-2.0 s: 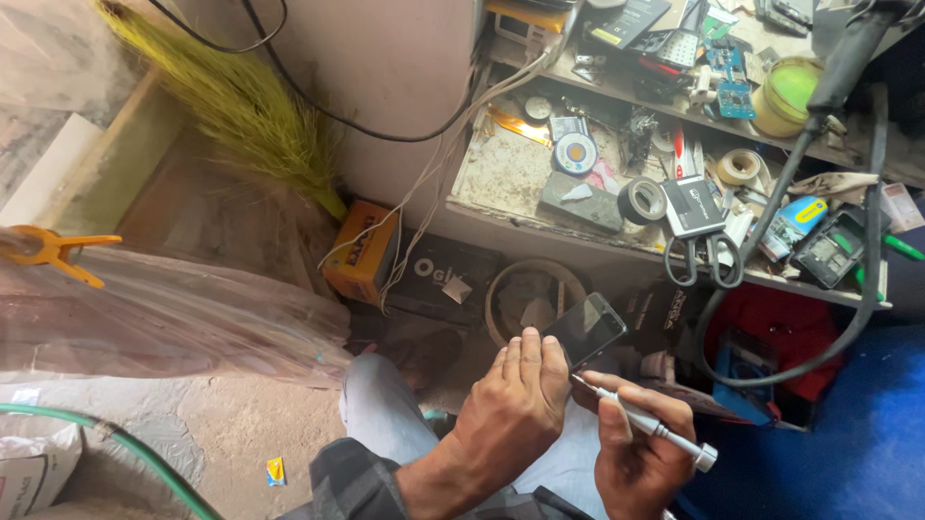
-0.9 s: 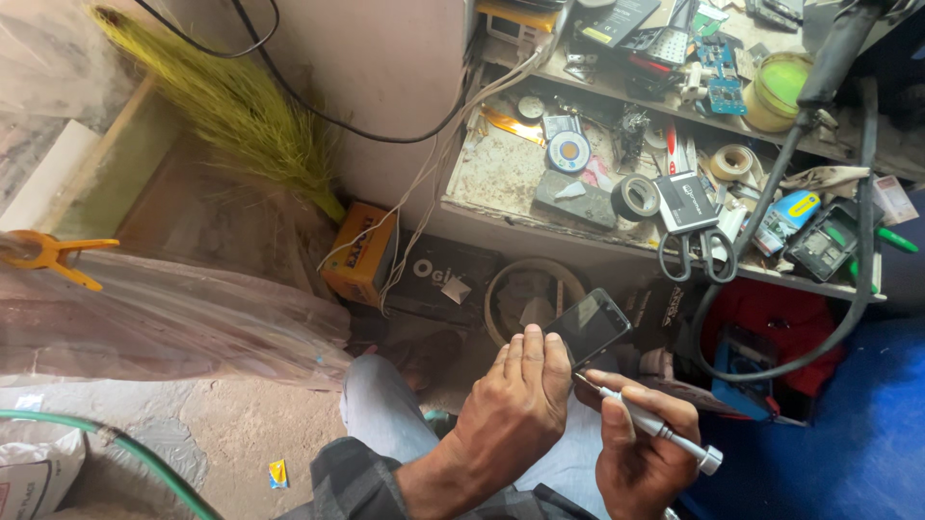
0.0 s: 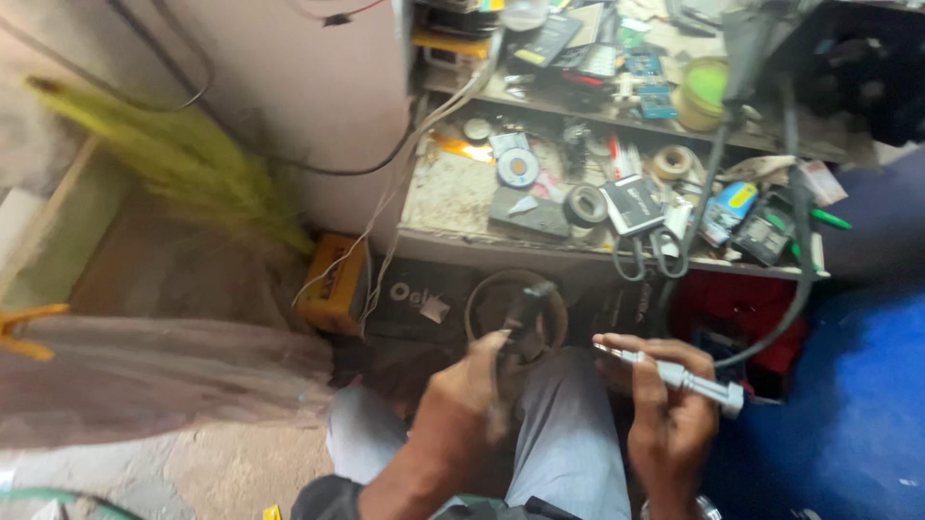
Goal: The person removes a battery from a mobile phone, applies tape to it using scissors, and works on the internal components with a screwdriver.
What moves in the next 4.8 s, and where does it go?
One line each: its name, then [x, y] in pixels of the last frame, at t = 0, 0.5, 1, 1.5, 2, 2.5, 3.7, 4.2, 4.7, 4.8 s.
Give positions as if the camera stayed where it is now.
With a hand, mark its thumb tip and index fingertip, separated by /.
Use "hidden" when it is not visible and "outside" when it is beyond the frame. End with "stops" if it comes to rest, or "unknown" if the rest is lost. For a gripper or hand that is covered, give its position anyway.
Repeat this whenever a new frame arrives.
black smartphone: [520, 332] [434, 240] [469, 213] [473, 218] [452, 225] [431, 202] [465, 205] stops
silver precision screwdriver: [673, 374] [670, 193] [672, 181] [672, 181] [672, 181] hidden hidden hidden hidden hidden
black phone battery with white lettering: hidden [439, 250] [480, 239] [482, 240] [504, 225] [676, 181] [683, 177] stops
black and silver phone battery: [633, 204] [633, 204] [633, 204] [633, 204] [633, 204] [633, 204] [618, 279] [593, 355] [627, 379] [629, 381]
left hand: [508, 374]/[503, 331] [433, 250]/[437, 231] [481, 245]/[470, 215] [461, 248]/[471, 227] [430, 242]/[446, 239] [414, 202]/[390, 177] [578, 302]/[570, 269] [590, 371]/[584, 347] [630, 400]/[625, 383] [636, 401]/[631, 386]
right hand: [644, 361]/[651, 346] [657, 206]/[686, 192] [485, 276]/[500, 252] [476, 282]/[504, 234] [520, 252]/[523, 211] [685, 199]/[697, 186] [595, 304]/[648, 263] [569, 368]/[620, 335] [596, 391]/[649, 367] [598, 394]/[647, 369]

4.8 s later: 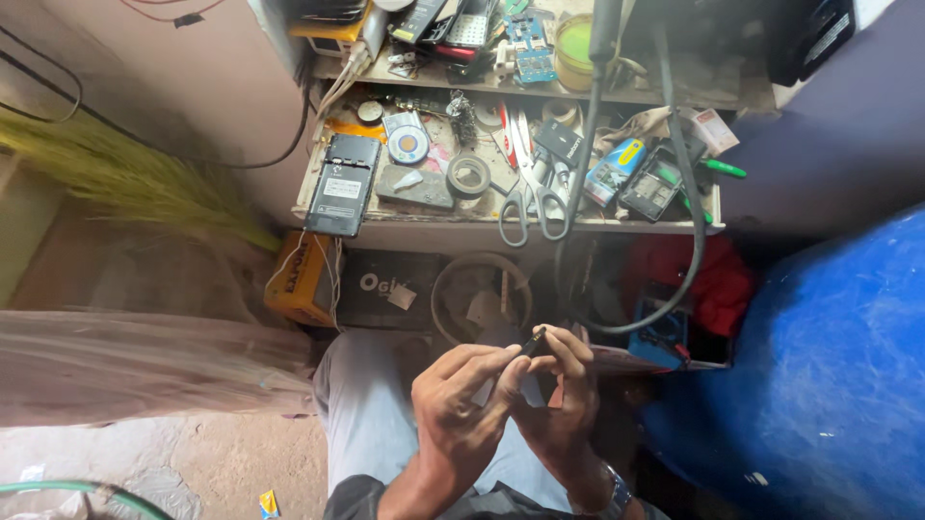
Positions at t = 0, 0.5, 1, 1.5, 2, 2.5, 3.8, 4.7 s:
black and silver phone battery: [528, 348] [517, 355] [484, 384] [451, 360] [436, 357] [436, 361] [443, 354] [439, 348]
left hand: [522, 365]/[517, 351] [513, 370]/[504, 357] [469, 376]/[471, 355] [449, 376]/[444, 359] [438, 372]/[434, 353] [441, 377]/[434, 358] [439, 370]/[417, 346] [437, 339]/[442, 334]
right hand: [513, 365]/[550, 337] [495, 383]/[528, 345] [492, 416]/[479, 379] [476, 369]/[476, 354] [457, 367]/[463, 351] [455, 367]/[459, 353] [458, 363]/[462, 352] [594, 192]/[624, 191]

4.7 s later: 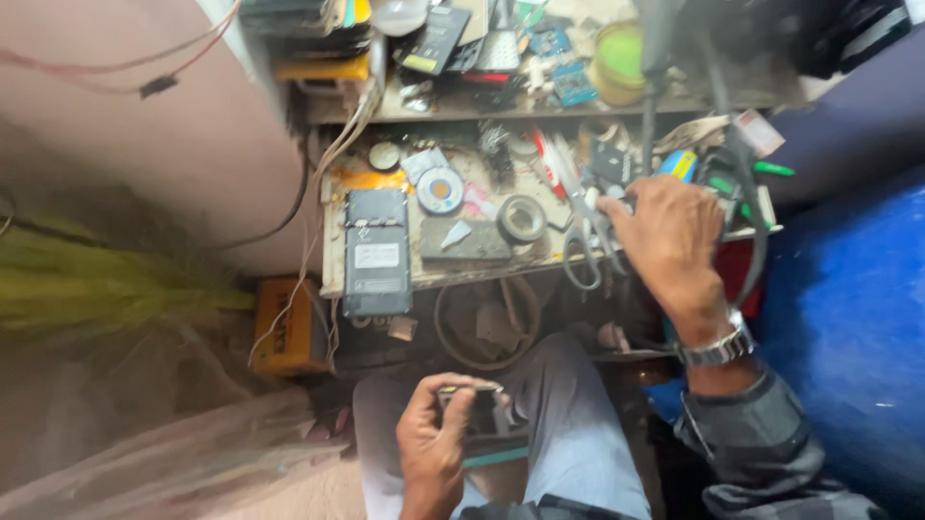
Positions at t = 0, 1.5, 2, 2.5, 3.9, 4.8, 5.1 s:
silver precision screwdriver: hidden [560, 387] [569, 432] [562, 437] stops
black and silver phone battery: [477, 406] [481, 433] [490, 455] [489, 460] stops
left hand: [471, 394]/[473, 385] [489, 428]/[484, 417] [504, 458]/[487, 440] [507, 457]/[486, 445] [505, 467]/[484, 451] stops
right hand: [604, 201]/[634, 196] [533, 413]/[522, 387] [539, 450]/[539, 422] [535, 454]/[534, 428] [528, 454]/[527, 434] stops

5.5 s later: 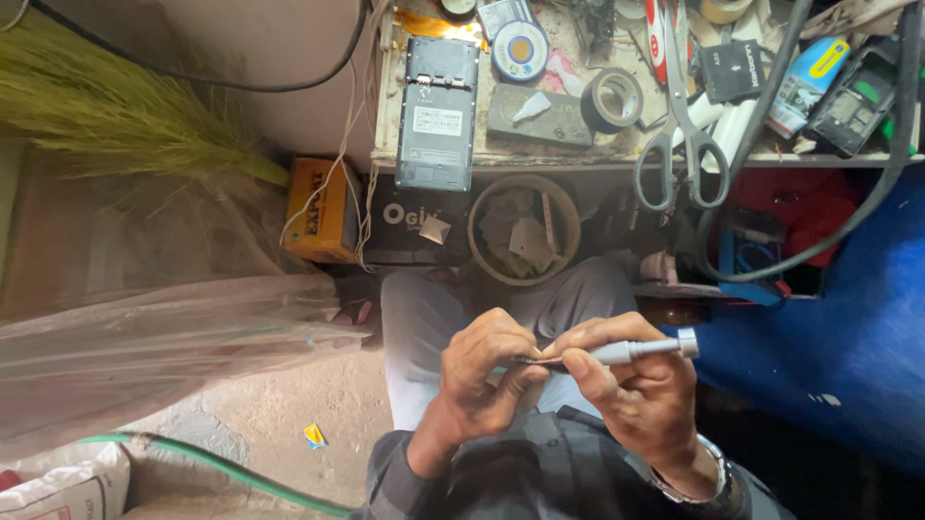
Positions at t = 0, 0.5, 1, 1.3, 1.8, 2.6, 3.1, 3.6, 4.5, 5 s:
silver precision screwdriver: [617, 352] [620, 350] [615, 354] [616, 352] [615, 353] [611, 351] [637, 340] [609, 347] stops
left hand: [553, 371]/[532, 351] [552, 371]/[531, 351] [552, 373]/[531, 354] [552, 374]/[532, 355] [554, 376]/[534, 355] [550, 370]/[532, 350] [544, 354]/[524, 337] stops
right hand: [576, 356]/[579, 342] [580, 355]/[581, 343] [576, 357]/[578, 346] [575, 359]/[577, 346] [575, 360]/[575, 344] [574, 357]/[574, 339] [597, 355]/[595, 324] [573, 363]/[571, 334] [568, 351]/[569, 333] [567, 351]/[569, 334]

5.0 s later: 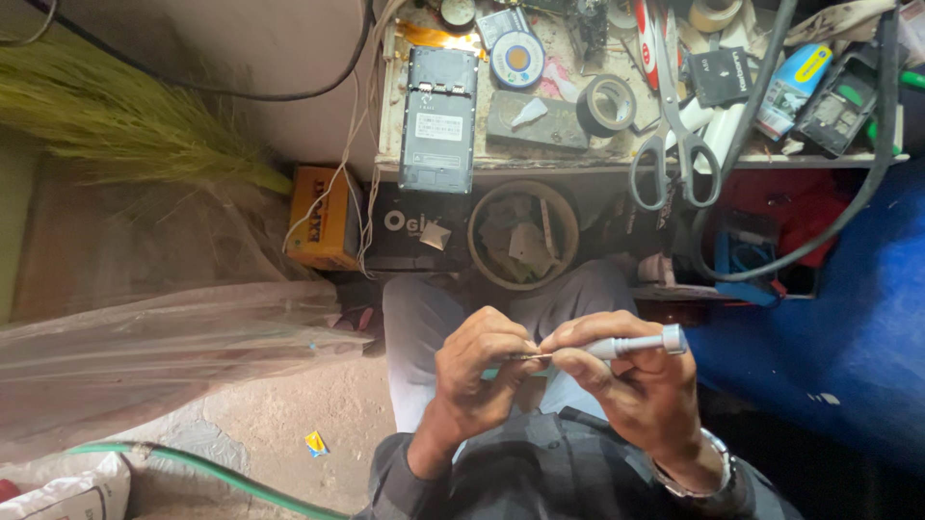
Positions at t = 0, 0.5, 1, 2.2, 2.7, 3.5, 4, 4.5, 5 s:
silver precision screwdriver: [607, 348] [611, 342] [605, 348] [652, 307] [685, 53] [690, 63] stops
black and silver phone battery: [528, 358] [527, 356] [527, 360] [518, 343] [457, 250] [473, 149] [438, 127] [440, 139] [432, 133]
black tape roll: [606, 105] [606, 105] [606, 105] [606, 105] [606, 105] [606, 105] [626, 97] [607, 181] [532, 299]
left hand: [544, 358]/[529, 347] [546, 360]/[529, 347] [548, 364]/[531, 348] [535, 341]/[525, 331] [423, 222]/[429, 217] [462, 150]/[401, 99] [433, 137]/[365, 59] [429, 144]/[371, 82] [522, 325]/[515, 278]
right hand: [566, 356]/[567, 338] [571, 351]/[569, 334] [562, 358]/[565, 339] [610, 313]/[603, 294] [664, 71]/[711, 49] [581, 158]/[578, 131] [635, 126]/[643, 103] [613, 217]/[631, 186] [546, 317]/[542, 275]

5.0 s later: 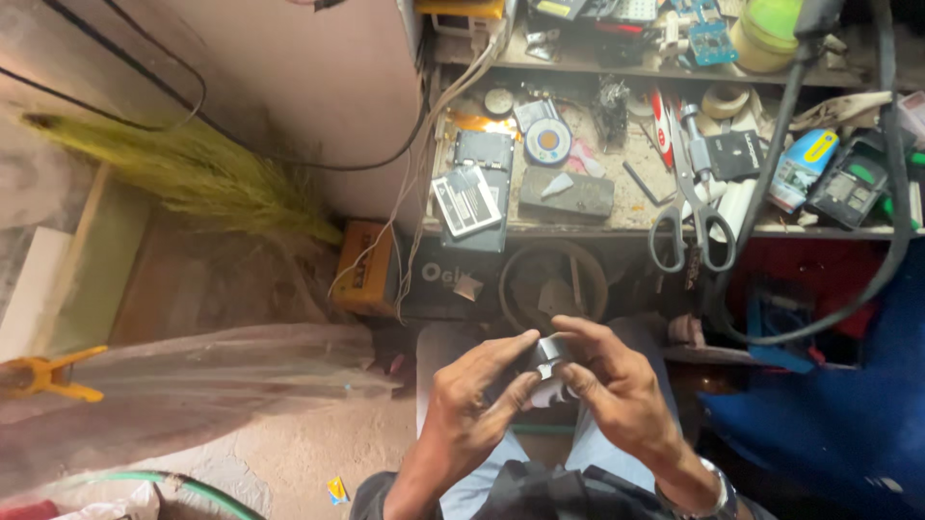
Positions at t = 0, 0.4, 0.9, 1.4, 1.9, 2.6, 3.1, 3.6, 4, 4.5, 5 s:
black tape roll: [548, 355] [548, 371] [551, 417] [552, 427] [559, 437] [563, 431] [560, 418] [540, 401] [543, 383] [540, 348] hidden
left hand: [534, 379]/[528, 334] [541, 405]/[521, 380] [536, 442]/[528, 422] [532, 460]/[536, 447] [529, 445]/[526, 433] [534, 437]/[522, 428] [533, 436]/[527, 410] [513, 404]/[505, 401] [515, 354]/[508, 351] [529, 321]/[525, 316] [538, 332]/[528, 322]
right hand: [559, 373]/[557, 333] [569, 386]/[555, 349] [562, 424]/[543, 393] [561, 436]/[545, 405] [563, 431]/[538, 413] [561, 420]/[538, 408] [561, 406]/[538, 399] [539, 437]/[541, 414] [547, 409]/[545, 402] [542, 362]/[547, 357] [536, 362]/[549, 364]

